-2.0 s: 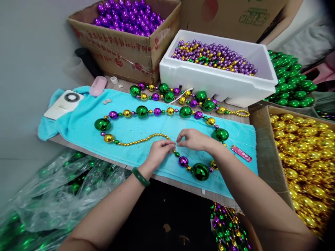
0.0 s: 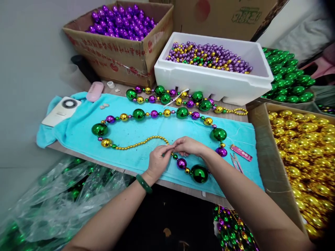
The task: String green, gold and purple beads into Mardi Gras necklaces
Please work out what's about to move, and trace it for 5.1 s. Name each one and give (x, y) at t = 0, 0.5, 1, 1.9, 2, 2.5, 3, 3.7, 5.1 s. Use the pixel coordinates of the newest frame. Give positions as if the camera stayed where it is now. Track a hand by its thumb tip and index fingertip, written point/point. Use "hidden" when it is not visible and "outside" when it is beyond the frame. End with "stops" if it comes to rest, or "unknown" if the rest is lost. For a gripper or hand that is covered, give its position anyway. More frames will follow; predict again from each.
left hand: (173, 151)/(176, 148) (164, 158)/(168, 162) (169, 147)/(168, 149) (171, 152)/(171, 156) (172, 154)/(172, 158) (177, 148)/(178, 148) (175, 150)/(179, 150) (172, 146)/(174, 151) (177, 152)/(178, 149)
right hand: (173, 151)/(173, 152) (191, 149)/(189, 151) (182, 145)/(183, 145) (176, 152)/(178, 151) (177, 153)/(180, 152) (187, 150)/(186, 151) (183, 138)/(181, 140) (178, 147)/(177, 148) (178, 149)/(178, 152)

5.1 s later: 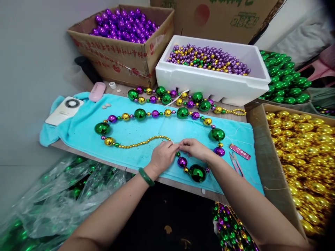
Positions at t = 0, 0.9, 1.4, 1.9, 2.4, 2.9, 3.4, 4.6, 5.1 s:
green, gold and purple bead necklace: (160, 137) (160, 137) (159, 138) (158, 137) (166, 139) (173, 142) (177, 141) (171, 140) (170, 140)
pink thread snips: (236, 164) (236, 164) (236, 164) (236, 164) (236, 164) (236, 164) (245, 171) (227, 148) (207, 157)
left hand: (178, 150)/(179, 147) (172, 143)/(172, 144) (178, 146)/(176, 148) (177, 137)/(179, 139) (202, 152)/(203, 151) (209, 163)/(201, 167) (210, 157)/(204, 160) (206, 154)/(200, 155) (204, 150)/(197, 151)
right hand: (179, 148)/(178, 150) (186, 140)/(189, 142) (177, 142)/(181, 143) (180, 142)/(179, 142) (213, 146)/(214, 148) (248, 155)/(249, 156) (242, 170)/(245, 172) (219, 151)/(211, 146) (208, 161)/(198, 156)

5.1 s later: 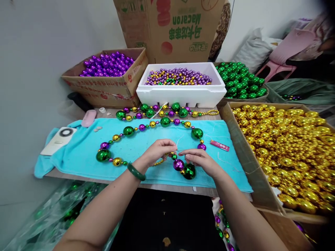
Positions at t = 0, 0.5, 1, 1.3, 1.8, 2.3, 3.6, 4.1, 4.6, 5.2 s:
green, gold and purple bead necklace: (151, 145) (151, 145) (151, 145) (150, 145) (149, 146) (147, 145) (143, 145) (143, 145) (144, 147) (145, 149)
pink thread snips: (184, 153) (182, 154) (181, 155) (187, 151) (206, 157) (222, 165) stops
red-pink lighter: (220, 146) (220, 146) (220, 146) (220, 146) (220, 146) (220, 146) (180, 147) stops
left hand: (178, 148)/(175, 151) (179, 148)/(175, 151) (179, 150)/(176, 152) (178, 150)/(176, 151) (181, 152)/(179, 155) (175, 157)/(178, 149) (165, 146)/(164, 143) (168, 149)/(170, 143) (170, 149)/(173, 144) (173, 157)/(174, 146)
right hand: (185, 157)/(179, 155) (181, 159)/(177, 155) (179, 158)/(176, 157) (184, 156)/(180, 150) (197, 161)/(200, 166) (218, 161)/(219, 158) (174, 147)/(173, 147) (171, 148)/(171, 149) (173, 150)/(178, 154) (175, 150)/(179, 153)

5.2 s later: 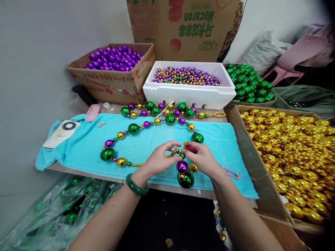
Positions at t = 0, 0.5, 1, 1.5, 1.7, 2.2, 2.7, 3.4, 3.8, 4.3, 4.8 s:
red-pink lighter: (191, 148) (191, 146) (194, 145) (197, 148) stops
left hand: (182, 158)/(182, 147) (188, 165)/(179, 154) (188, 170)/(185, 157) (185, 166)/(183, 154) (185, 165)/(183, 154) (185, 165)/(183, 154) (186, 165)/(184, 155) (188, 167)/(186, 156) (190, 170)/(189, 157) stops
right hand: (184, 152)/(187, 155) (184, 150)/(186, 152) (186, 147)/(187, 149) (199, 141)/(188, 149) (201, 138)/(189, 149) (191, 150)/(194, 146) (199, 140)/(191, 147) (195, 141)/(191, 150) (192, 143)/(189, 151) (194, 143)/(191, 151) (195, 142)/(192, 151)

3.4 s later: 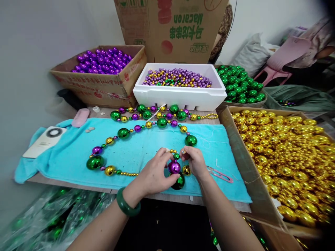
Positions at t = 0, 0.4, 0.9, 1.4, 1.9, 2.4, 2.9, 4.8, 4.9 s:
green, gold and purple bead necklace: (143, 150) (144, 150) (144, 150) (144, 150) (141, 150) (138, 155) (137, 160) hidden hidden
red-pink lighter: (185, 155) (184, 154) (184, 154) (185, 153) (213, 156) stops
left hand: (177, 175)/(175, 163) (178, 178)/(178, 164) (179, 179)/(178, 166) (178, 177)/(178, 166) (176, 176)/(175, 164) (160, 165)/(164, 165) (147, 170)/(148, 171) outside/(230, 250) outside/(229, 248)
right hand: (184, 147)/(180, 156) (182, 149)/(179, 157) (183, 148)/(181, 157) (184, 148)/(182, 157) (189, 153)/(187, 150) (170, 172)/(167, 166) (168, 159)/(167, 156) unknown

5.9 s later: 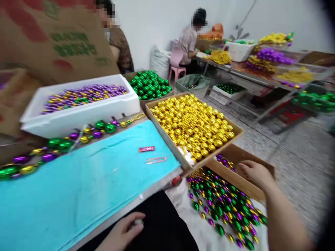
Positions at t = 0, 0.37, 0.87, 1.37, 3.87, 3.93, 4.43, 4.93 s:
left hand: (144, 224)/(146, 219) (116, 248)/(123, 235) outside outside unknown

